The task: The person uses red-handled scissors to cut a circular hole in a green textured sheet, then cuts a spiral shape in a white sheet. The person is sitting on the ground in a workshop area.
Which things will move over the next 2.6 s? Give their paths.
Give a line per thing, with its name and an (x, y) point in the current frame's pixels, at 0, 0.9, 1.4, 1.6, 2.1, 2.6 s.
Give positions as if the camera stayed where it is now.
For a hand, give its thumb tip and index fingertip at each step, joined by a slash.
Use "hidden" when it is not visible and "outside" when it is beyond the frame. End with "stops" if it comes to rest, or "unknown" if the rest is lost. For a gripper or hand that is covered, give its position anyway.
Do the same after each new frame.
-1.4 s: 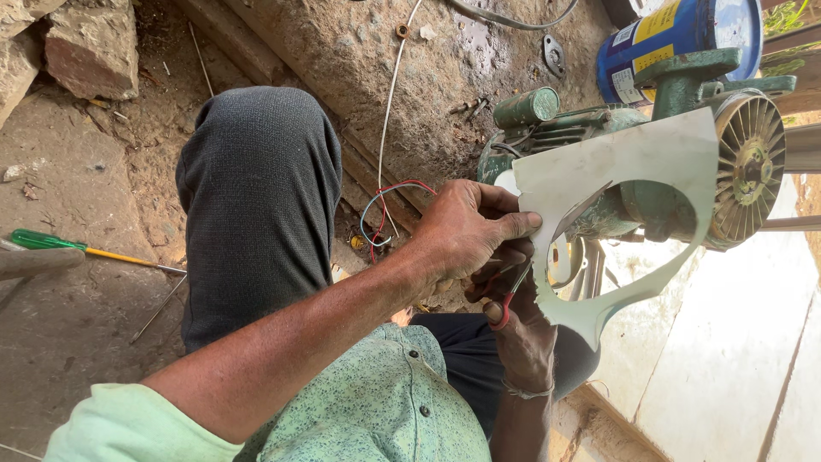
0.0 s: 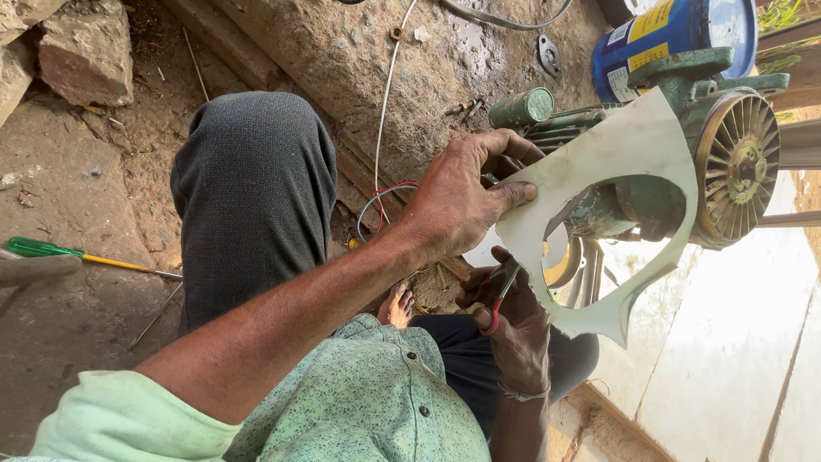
white sheet with circular hole: (593, 167) (587, 177) (521, 141) (500, 139) (492, 156) (496, 162)
red-handled scissors: (503, 290) (511, 292) (461, 276) (455, 275) (459, 278) (464, 275)
white round cut-out disc: (486, 246) hidden hidden (443, 149) (405, 171) (434, 188)
left hand: (535, 197)/(539, 171) (536, 213)/(534, 185) (461, 201)/(458, 178) (447, 200)/(441, 178) (452, 209)/(443, 188) (458, 217)/(453, 196)
right hand: (477, 312)/(496, 251) (493, 310)/(494, 267) (439, 295)/(441, 256) (433, 293)/(445, 241) (440, 295)/(447, 243) (449, 289)/(450, 264)

